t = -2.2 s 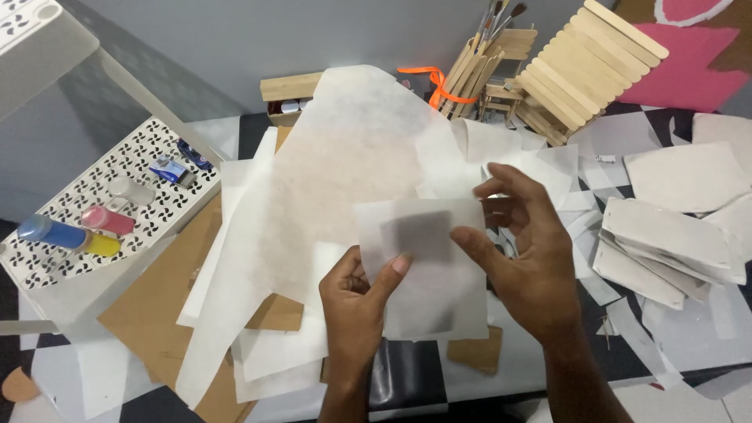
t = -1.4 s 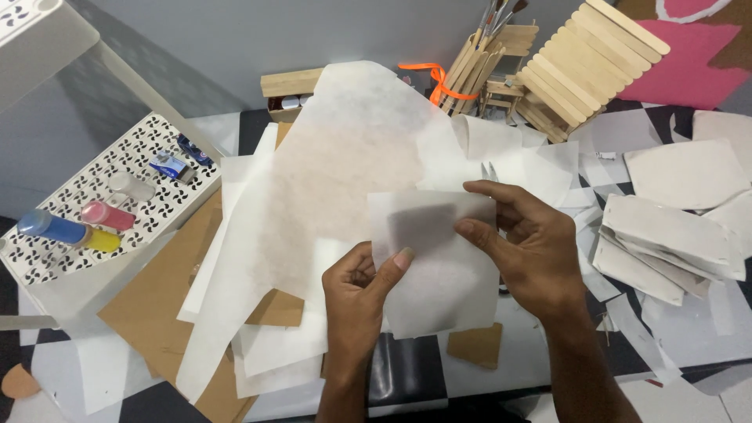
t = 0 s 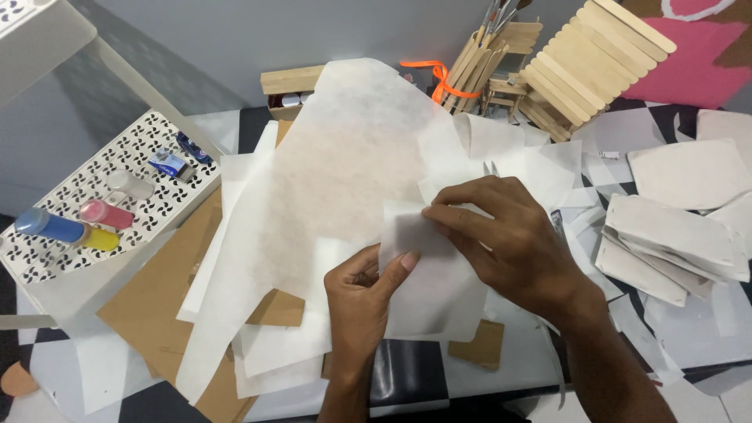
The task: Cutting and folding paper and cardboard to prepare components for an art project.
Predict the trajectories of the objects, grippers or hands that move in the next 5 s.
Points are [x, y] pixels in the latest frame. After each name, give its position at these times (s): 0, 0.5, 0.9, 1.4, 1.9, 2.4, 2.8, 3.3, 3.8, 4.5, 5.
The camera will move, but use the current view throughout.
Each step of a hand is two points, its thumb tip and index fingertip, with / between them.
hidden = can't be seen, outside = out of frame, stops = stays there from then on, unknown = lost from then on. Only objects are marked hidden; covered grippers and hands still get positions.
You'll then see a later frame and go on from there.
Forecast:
folded white paper pouch: [432, 273] [447, 289] [446, 297] [395, 178] [363, 179] [369, 185] [395, 188] [444, 202] [382, 184] [360, 166] [370, 182]
small purple stapler: [558, 223] [558, 223] [558, 223] [558, 223] [558, 223] [558, 223] [558, 223] hidden hidden [491, 226] [434, 276]
left hand: [414, 256]/[414, 252] [431, 269]/[435, 266] [435, 279]/[437, 264] [440, 277]/[461, 288] [412, 262]/[415, 264] [403, 255]/[399, 295] [420, 262]/[409, 287] [441, 284]/[437, 281] [413, 266]/[404, 259] [401, 252]/[400, 255] [413, 258]/[406, 259]
right hand: [441, 223]/[428, 211] [447, 253]/[447, 246] [459, 270]/[475, 274] [454, 225]/[456, 249] [434, 249]/[431, 263] [426, 253]/[415, 250] [456, 223]/[457, 190] [496, 178]/[490, 157] [530, 210]/[551, 196] [487, 246]/[492, 199] [428, 291]/[433, 238]

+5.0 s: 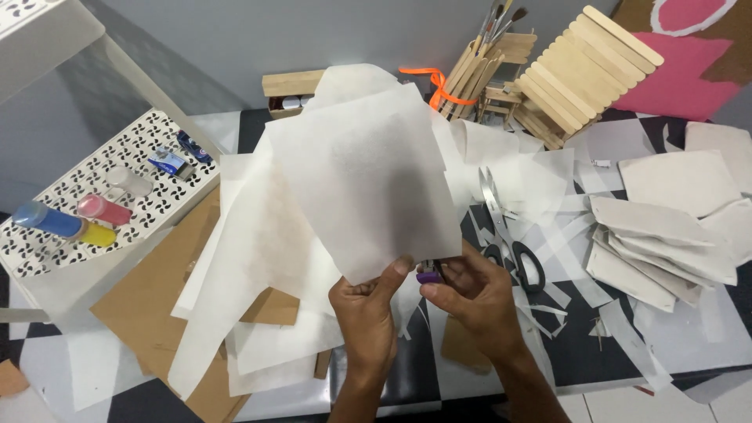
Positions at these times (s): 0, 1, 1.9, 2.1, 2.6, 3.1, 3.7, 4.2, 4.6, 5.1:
folded white paper pouch: [369, 182] [375, 182] [383, 186] [447, 207] [407, 228] [359, 233] [379, 215] [369, 210] [362, 212] [389, 188]
small purple stapler: [430, 273] [433, 274] [482, 265] [502, 260] [494, 246] hidden hidden [495, 244] stops
left hand: [410, 257]/[403, 258] [407, 259]/[403, 255] [400, 265]/[394, 263] [414, 281]/[394, 298] [382, 263]/[377, 247] [335, 263]/[332, 253] [332, 266]/[343, 267] [387, 248]/[386, 235] [369, 247]/[351, 302] [409, 254]/[384, 273]
right hand: [424, 289]/[429, 239] [427, 291]/[426, 237] [478, 261]/[461, 223] [463, 241]/[477, 194] [457, 228]/[465, 212] [460, 228]/[478, 195] [444, 230]/[446, 219] [427, 248]/[420, 240] [417, 258]/[418, 256] [426, 252]/[425, 241]

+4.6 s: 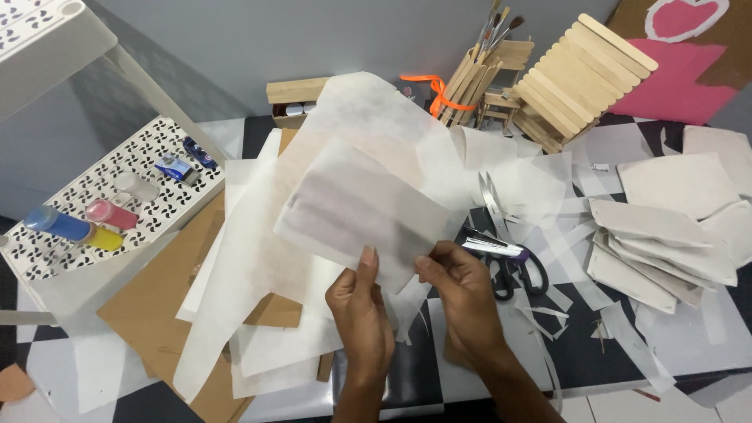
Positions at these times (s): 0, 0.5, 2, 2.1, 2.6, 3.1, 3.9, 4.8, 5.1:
folded white paper pouch: [364, 216] [391, 192] [383, 202] [384, 202] [394, 203] [369, 191] [400, 202] [352, 194] [342, 187]
small purple stapler: [493, 247] [493, 247] [423, 278] [422, 278] [427, 279] [441, 265] hidden [436, 276] [436, 276]
black-handled scissors: [502, 234] [502, 234] [502, 234] [502, 234] [502, 234] [502, 234] [502, 234] [492, 241] [461, 255]
left hand: [371, 250]/[353, 304] [410, 257]/[385, 276] [404, 262]/[371, 297] [405, 262]/[370, 297] [410, 268]/[400, 285] [383, 257]/[382, 258] [425, 266]/[436, 263] [386, 257]/[389, 240] [378, 252]/[393, 253]
right hand: [418, 261]/[419, 259] [427, 255]/[425, 244] [411, 290]/[412, 271] [413, 290]/[410, 264] [420, 289]/[430, 303] [420, 279]/[432, 258] [421, 268]/[414, 258] [502, 264]/[514, 234] [457, 305]/[455, 251]

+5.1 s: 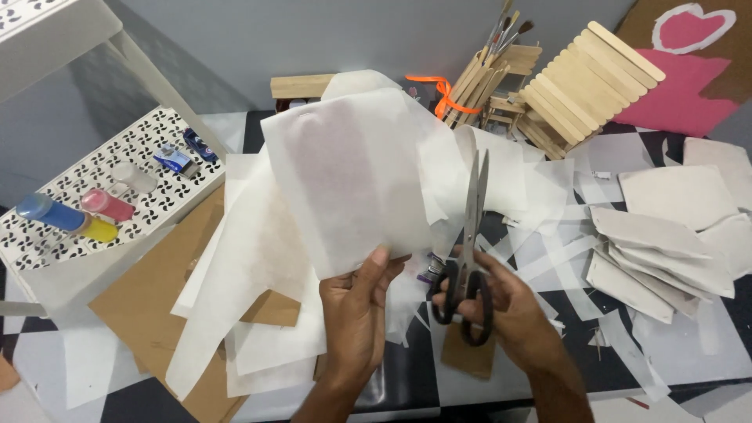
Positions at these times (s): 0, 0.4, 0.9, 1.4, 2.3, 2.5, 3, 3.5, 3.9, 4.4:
folded white paper pouch: [350, 183] [327, 180] [333, 184] [354, 188] [399, 200] [401, 202] [413, 215] [423, 221] [430, 227] [412, 221]
black-handled scissors: [468, 256] [424, 289] [429, 308] [431, 296] [447, 275] [447, 270] [460, 254] [472, 243] [482, 240] [492, 236]
left hand: [385, 251]/[399, 253] [376, 243]/[389, 247] [386, 252]/[396, 253] [397, 250]/[398, 241] [429, 262]/[436, 276] [430, 263]/[435, 276] [440, 273]/[444, 286] [443, 280]/[448, 298] [444, 285]/[444, 313] [412, 277]/[391, 320]
right hand: [461, 307]/[458, 252] [424, 346]/[413, 289] [431, 356]/[414, 288] [422, 339]/[417, 279] [433, 312]/[428, 268] [434, 308]/[431, 268] [447, 299]/[444, 249] [465, 288]/[454, 242] [464, 261]/[467, 240] [493, 259]/[506, 237]

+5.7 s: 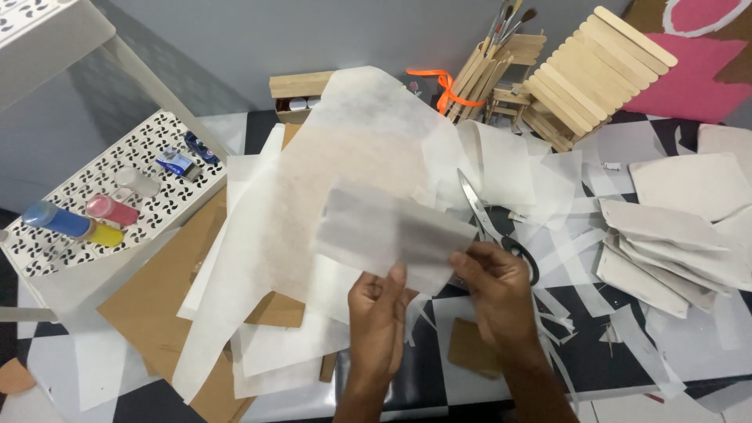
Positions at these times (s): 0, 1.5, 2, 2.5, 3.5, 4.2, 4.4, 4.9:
folded white paper pouch: [392, 235] [384, 210] [382, 213] [379, 219] [374, 219] [352, 212] [358, 216] [392, 233]
small purple stapler: hidden hidden hidden hidden hidden [441, 271] [442, 277] [442, 292]
left hand: [398, 266]/[387, 294] [388, 265]/[391, 240] [420, 267]/[431, 273] [421, 265]/[408, 242] [418, 271]/[413, 251] [396, 271]/[394, 270] [401, 273]/[394, 262] [413, 281]/[410, 273]
right hand: [454, 259]/[454, 249] [453, 262]/[451, 251] [443, 265]/[441, 263] [439, 263]/[434, 258] [429, 268]/[429, 260] [430, 283]/[438, 252] [428, 297]/[423, 259] [422, 306]/[416, 268]

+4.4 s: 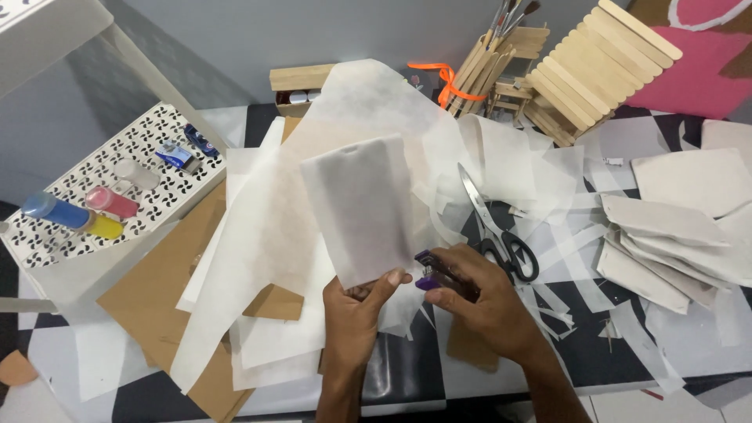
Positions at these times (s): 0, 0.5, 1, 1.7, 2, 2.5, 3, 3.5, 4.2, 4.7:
folded white paper pouch: [358, 211] [392, 229] [423, 225] [380, 208] [368, 211] [402, 234] [368, 225] [373, 230] [381, 234] [379, 228]
small purple stapler: [442, 273] [441, 287] [448, 288] [439, 272] [439, 270] [437, 276] stops
left hand: [400, 269]/[394, 258] [413, 277]/[410, 269] [412, 275]/[419, 252] [370, 264]/[362, 250] [343, 266]/[334, 241] [342, 258]/[326, 227] [378, 254]/[389, 261] [379, 255]/[376, 290] [387, 257]/[379, 298] [385, 254]/[389, 246]
right hand: [428, 293]/[423, 255] [421, 302]/[415, 264] [430, 299]/[421, 275] [427, 284]/[434, 250] [429, 278]/[438, 239] [473, 237]/[470, 222] [435, 247]/[429, 232] [438, 256]/[449, 237] [450, 257]/[452, 250] [440, 257]/[440, 255]

